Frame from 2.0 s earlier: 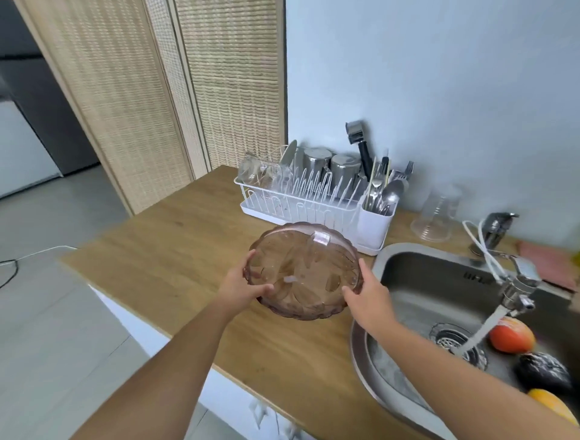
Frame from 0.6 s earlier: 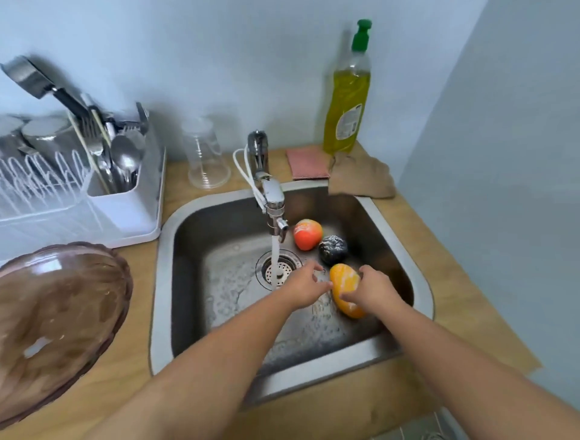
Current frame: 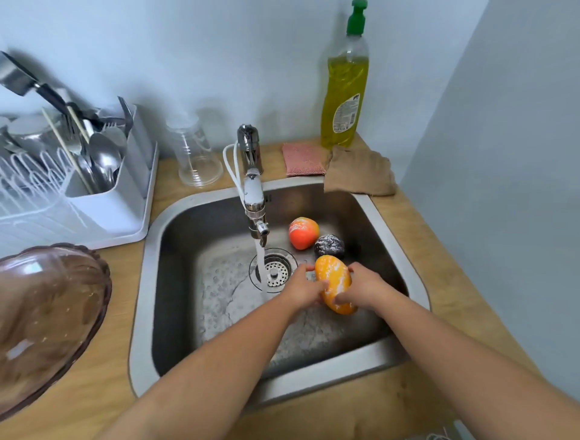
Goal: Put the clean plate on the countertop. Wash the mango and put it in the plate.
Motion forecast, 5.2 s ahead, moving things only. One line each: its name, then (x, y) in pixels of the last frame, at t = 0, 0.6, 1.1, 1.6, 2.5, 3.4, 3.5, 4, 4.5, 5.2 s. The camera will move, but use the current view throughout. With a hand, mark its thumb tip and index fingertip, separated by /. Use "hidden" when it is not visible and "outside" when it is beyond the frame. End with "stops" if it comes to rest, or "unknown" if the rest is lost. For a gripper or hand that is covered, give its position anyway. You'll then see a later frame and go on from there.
yellow-orange mango: (335, 284) (266, 286) (252, 274) (263, 266) (260, 266) (255, 265) (254, 268) (264, 273) stops
left hand: (329, 282)/(319, 270) (262, 286)/(247, 270) (246, 259)/(246, 264) (260, 256)/(255, 253) (245, 251)/(255, 272) (243, 246)/(248, 249) (248, 250)/(247, 246) (257, 258)/(265, 267) (255, 257)/(259, 265) (269, 275)/(256, 250)
right hand: (331, 300)/(347, 271) (272, 303)/(267, 266) (265, 249)/(260, 257) (274, 242)/(276, 249) (266, 244)/(266, 240) (262, 248)/(263, 255) (265, 249)/(264, 257) (269, 237)/(264, 244) (278, 232)/(268, 248) (271, 248)/(272, 250)

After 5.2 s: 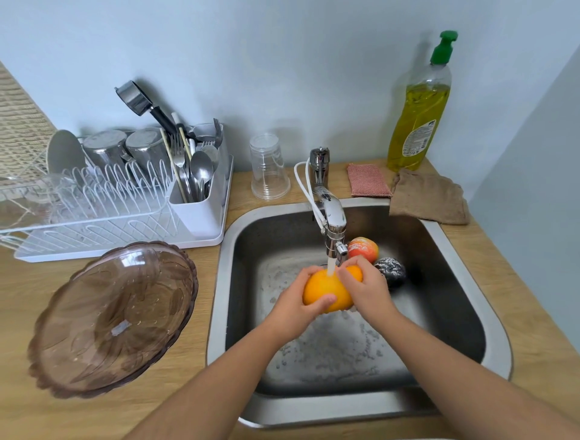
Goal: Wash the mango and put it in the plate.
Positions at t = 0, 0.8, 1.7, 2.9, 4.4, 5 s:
yellow-orange mango: (332, 288) (337, 284) (330, 288) (338, 298) (297, 292) (266, 280)
left hand: (336, 293)/(323, 267) (324, 273)/(324, 259) (326, 282)/(315, 255) (335, 273)/(326, 250) (281, 285)/(291, 266) (248, 279)/(247, 254)
right hand: (338, 267)/(338, 269) (337, 275)/(333, 271) (337, 286)/(330, 269) (353, 273)/(337, 293) (304, 302)/(307, 271) (275, 285)/(280, 246)

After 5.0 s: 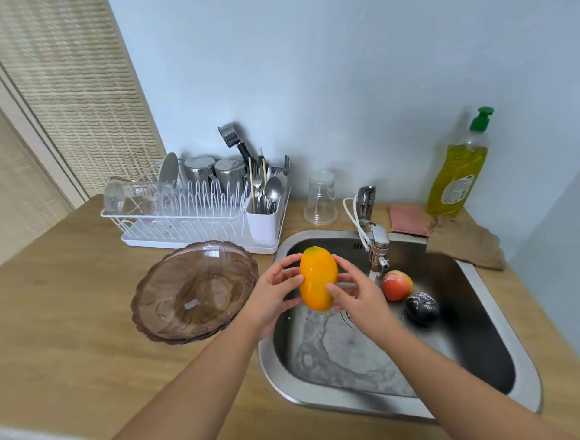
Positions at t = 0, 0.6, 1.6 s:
yellow-orange mango: (318, 279) (317, 279) (264, 262)
left hand: (305, 274)/(306, 255) (305, 275)/(304, 255) (249, 258)/(249, 248)
right hand: (325, 284)/(332, 254) (325, 284)/(332, 253) (271, 251)/(275, 239)

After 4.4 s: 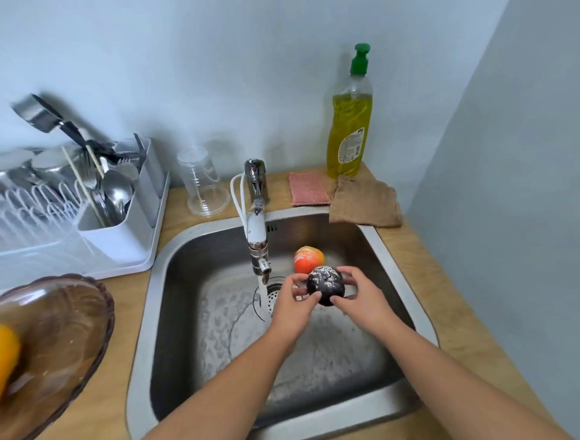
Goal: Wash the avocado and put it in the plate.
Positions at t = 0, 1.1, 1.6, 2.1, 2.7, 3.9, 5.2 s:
dark avocado: (325, 285) (264, 305) (269, 313) (269, 310) (267, 311) (269, 304) (265, 307)
left hand: (318, 294)/(312, 278) (255, 305)/(250, 295) (257, 301)/(267, 289) (254, 291)/(268, 297) (262, 298)/(265, 286) (262, 303)/(262, 288) (253, 294)/(260, 287)
right hand: (331, 298)/(334, 270) (271, 322)/(272, 290) (274, 291)/(260, 292) (271, 286)/(262, 291) (270, 290)/(258, 293) (283, 291)/(267, 287) (272, 304)/(257, 288)

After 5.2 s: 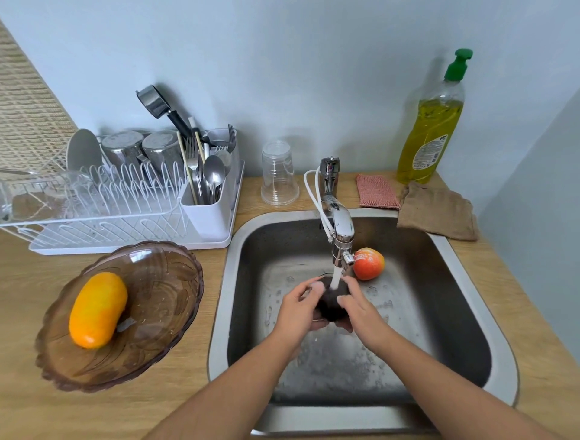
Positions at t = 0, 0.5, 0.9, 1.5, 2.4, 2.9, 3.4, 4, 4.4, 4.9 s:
dark avocado: (332, 298) (336, 298) (336, 303) (338, 298) (325, 298) (329, 296) (333, 298) (335, 297) (336, 298) (335, 285)
left hand: (322, 285)/(329, 279) (337, 300)/(330, 280) (342, 313)/(333, 280) (341, 312)/(330, 277) (313, 277)/(332, 272) (316, 280)/(331, 290) (323, 280)/(333, 274) (328, 280)/(335, 279) (329, 282)/(336, 284) (324, 288)/(327, 268)
right hand: (338, 297)/(327, 280) (345, 277)/(333, 285) (344, 282)/(328, 285) (346, 272)/(334, 284) (332, 288)/(318, 277) (338, 283)/(327, 276) (344, 274)/(327, 282) (346, 273)/(332, 288) (346, 276)/(331, 288) (341, 282)/(335, 266)

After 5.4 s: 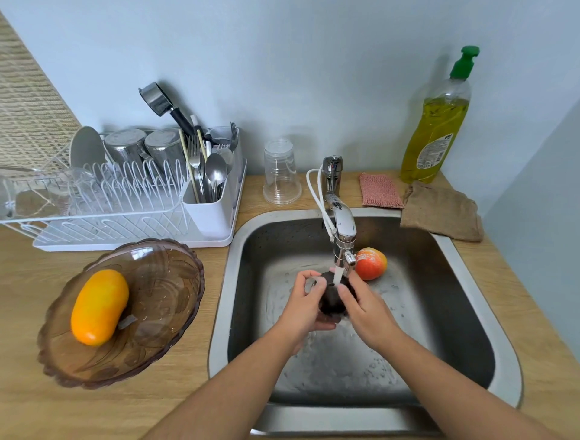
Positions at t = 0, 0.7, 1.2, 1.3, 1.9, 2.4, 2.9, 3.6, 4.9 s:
dark avocado: (333, 294) (335, 295) (322, 305) (316, 305) (283, 292) (277, 293) (277, 294) (149, 251) (137, 274)
left hand: (325, 278)/(327, 279) (324, 298)/(326, 282) (308, 287)/(316, 296) (302, 287)/(309, 295) (276, 303)/(271, 267) (270, 308)/(263, 270) (270, 312)/(263, 273) (147, 269)/(136, 234) (287, 302)/(293, 285)
right hand: (339, 283)/(329, 269) (338, 312)/(332, 279) (322, 310)/(320, 290) (317, 311)/(318, 291) (291, 312)/(290, 270) (288, 315)/(286, 271) (291, 315)/(285, 272) (164, 268)/(158, 223) (308, 312)/(303, 303)

